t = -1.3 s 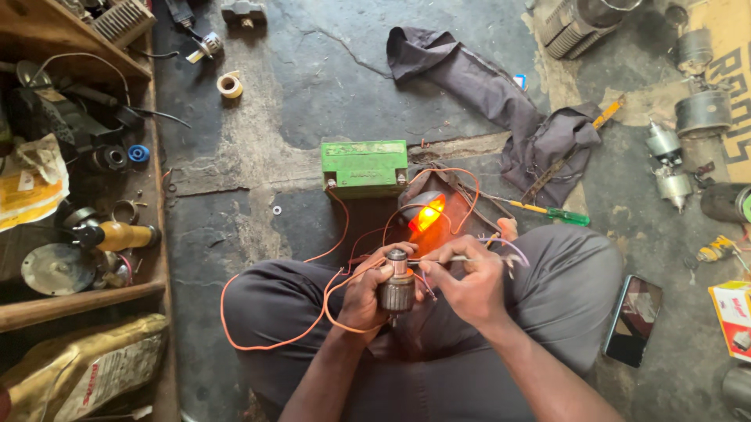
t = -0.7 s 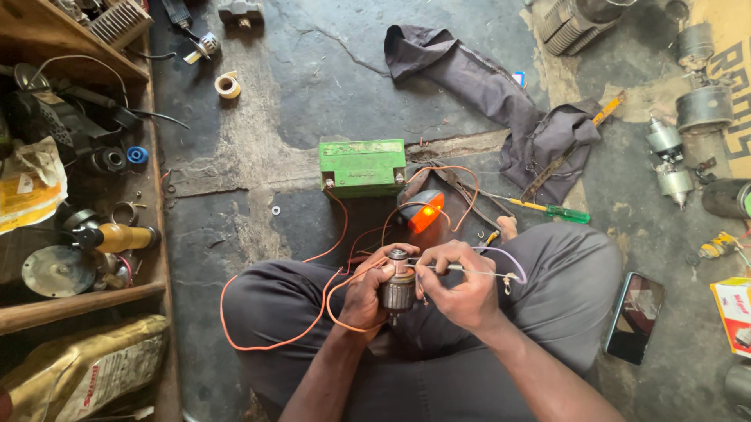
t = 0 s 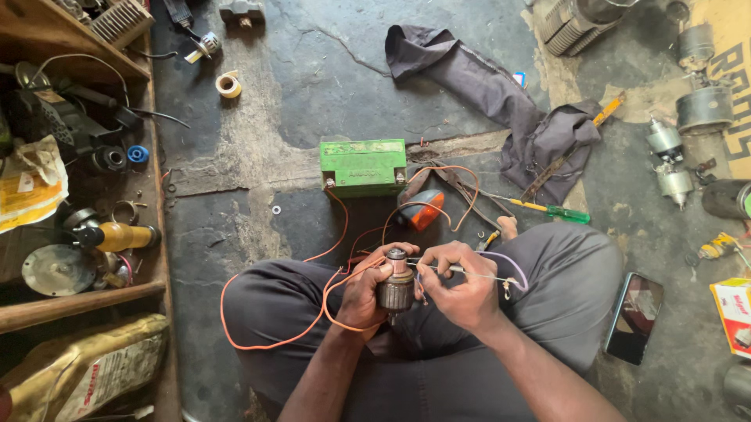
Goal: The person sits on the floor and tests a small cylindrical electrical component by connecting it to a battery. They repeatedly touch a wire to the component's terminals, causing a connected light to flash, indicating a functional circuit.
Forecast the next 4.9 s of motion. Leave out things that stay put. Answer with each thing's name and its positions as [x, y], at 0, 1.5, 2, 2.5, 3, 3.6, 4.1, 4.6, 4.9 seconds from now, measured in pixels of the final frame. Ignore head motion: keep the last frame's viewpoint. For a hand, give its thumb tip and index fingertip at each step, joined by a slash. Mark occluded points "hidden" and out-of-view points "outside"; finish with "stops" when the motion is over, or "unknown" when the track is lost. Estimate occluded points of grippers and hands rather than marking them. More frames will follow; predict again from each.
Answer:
metal test probe with purple wire: [458, 270] [446, 286] [452, 272] [443, 271] [446, 280] [454, 277] [451, 276] [451, 277] [458, 272]
left hand: [391, 267]/[412, 249] [396, 270]/[411, 253] [402, 268]/[416, 253] [398, 270]/[413, 252] [402, 275]/[417, 254] [409, 278]/[420, 256] stops
right hand: [423, 264]/[440, 266] [412, 274]/[426, 275] [415, 266]/[438, 246] [404, 263]/[426, 261] [409, 272]/[428, 278] [413, 274]/[435, 283] [415, 275]/[436, 282] [414, 278]/[437, 283] [419, 271]/[438, 273]

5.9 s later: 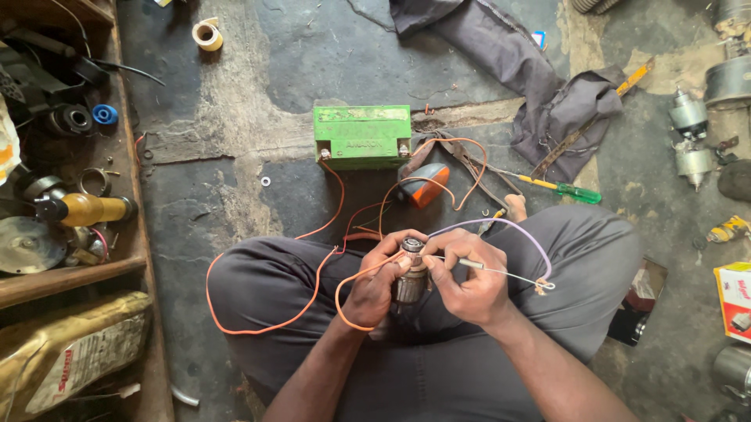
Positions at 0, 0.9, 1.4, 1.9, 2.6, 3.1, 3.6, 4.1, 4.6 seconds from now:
cylindrical motor armature: [410, 278] [411, 280] [398, 295] [397, 285] [422, 292] stops
metal test probe with purple wire: [472, 264] [473, 341] [480, 355] [454, 353] [504, 281] [488, 287] stops
left hand: [406, 264]/[421, 240] [404, 263]/[425, 242] [379, 270]/[416, 255] [382, 257]/[414, 246] [417, 272]/[441, 260] [426, 272]/[442, 259] stops
right hand: [426, 255]/[448, 262] [491, 385]/[484, 372] [520, 412]/[492, 378] [456, 407]/[460, 370] [463, 280]/[483, 274] [449, 274]/[473, 278] [447, 273]/[471, 277] stops

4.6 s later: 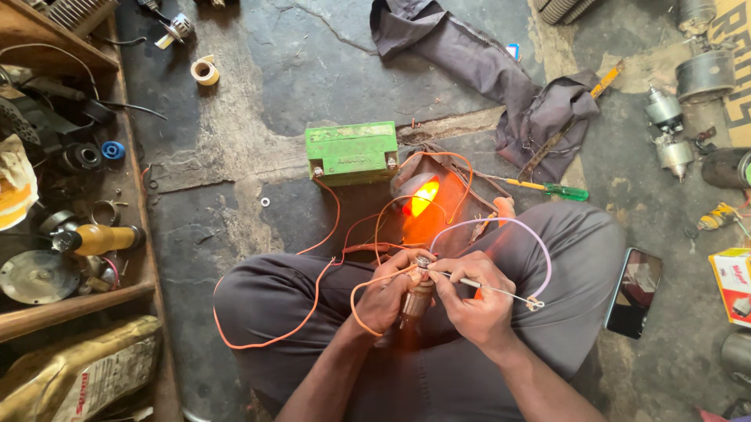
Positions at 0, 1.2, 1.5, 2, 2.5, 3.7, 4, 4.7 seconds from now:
metal test probe with purple wire: [471, 282] [464, 300] [464, 303] stops
right hand: [434, 271]/[454, 277] [429, 278]/[441, 286] stops

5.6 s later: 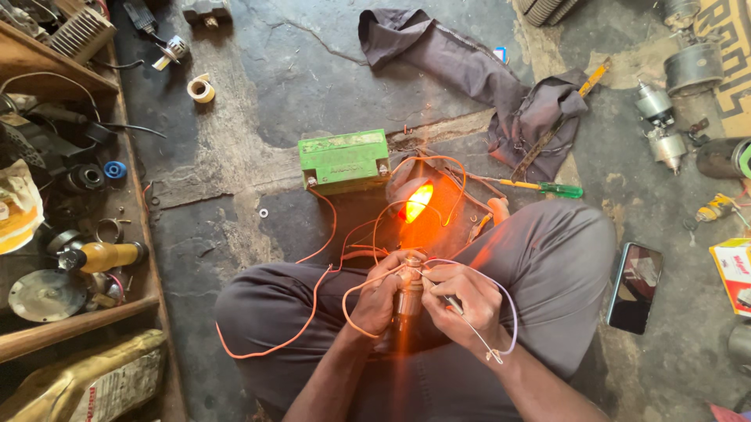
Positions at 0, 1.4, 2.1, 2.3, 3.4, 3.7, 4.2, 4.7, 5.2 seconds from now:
cylindrical motor armature: [408, 294] [408, 296] [407, 295] [408, 295] [400, 299] [390, 302] [381, 305] [386, 307] [388, 307]
metal test probe with purple wire: [454, 307] [460, 309] [461, 310] [461, 310] [482, 302] [476, 302] [448, 292] [441, 296] [437, 297]
left hand: [406, 276]/[422, 260] [404, 273]/[422, 261] [402, 271]/[422, 258] [402, 273]/[425, 263] [387, 274]/[417, 266] [370, 276]/[399, 265] [362, 282]/[395, 266] [370, 283]/[401, 269] [374, 282]/[400, 265]
right hand: [423, 280]/[438, 286] [426, 281]/[445, 289] [428, 282]/[447, 290] [429, 281]/[446, 290] [443, 276]/[461, 281] [433, 283]/[445, 285] [407, 281]/[421, 281] [397, 287]/[412, 286] [396, 283]/[411, 286]

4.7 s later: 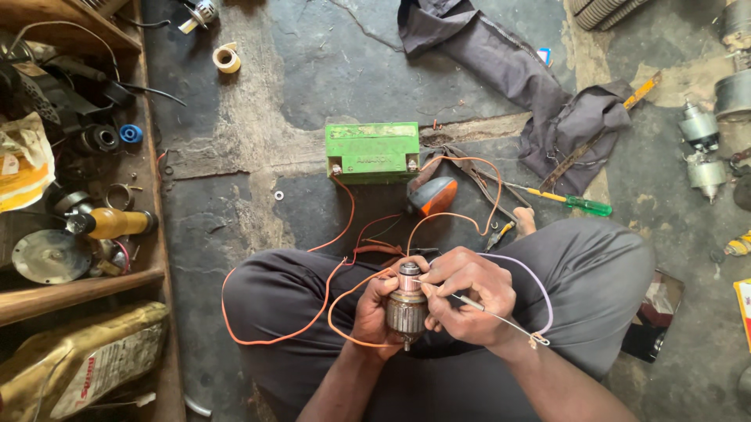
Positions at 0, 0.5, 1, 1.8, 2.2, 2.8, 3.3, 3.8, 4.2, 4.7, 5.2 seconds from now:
right hand: [425, 288]/[443, 289] [425, 283]/[442, 289] [426, 285]/[445, 289] [432, 284]/[448, 289] [432, 282]/[449, 289] [436, 285]/[447, 290] [438, 286]/[452, 288] stops

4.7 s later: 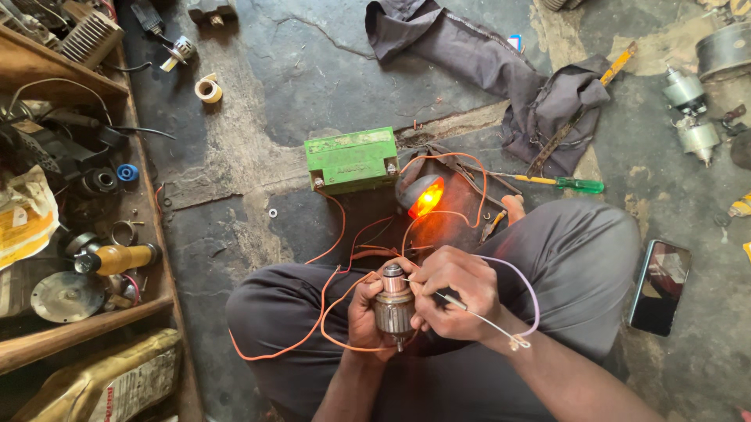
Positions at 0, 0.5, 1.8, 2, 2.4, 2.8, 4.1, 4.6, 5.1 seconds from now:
metal test probe with purple wire: [455, 301] [456, 300] [461, 304] [461, 306] [462, 308] [465, 308] [470, 308] [466, 304] [466, 311]
orange wire: [320, 316] [321, 315] [323, 315] [324, 314] [326, 315] [326, 315] [329, 311] [330, 313] [331, 332]
right hand: [417, 284]/[432, 287] [417, 283]/[431, 285] [417, 284]/[437, 291] [416, 285]/[436, 292] [415, 289]/[436, 294] [416, 290]/[439, 297] [428, 297]/[444, 297] stops

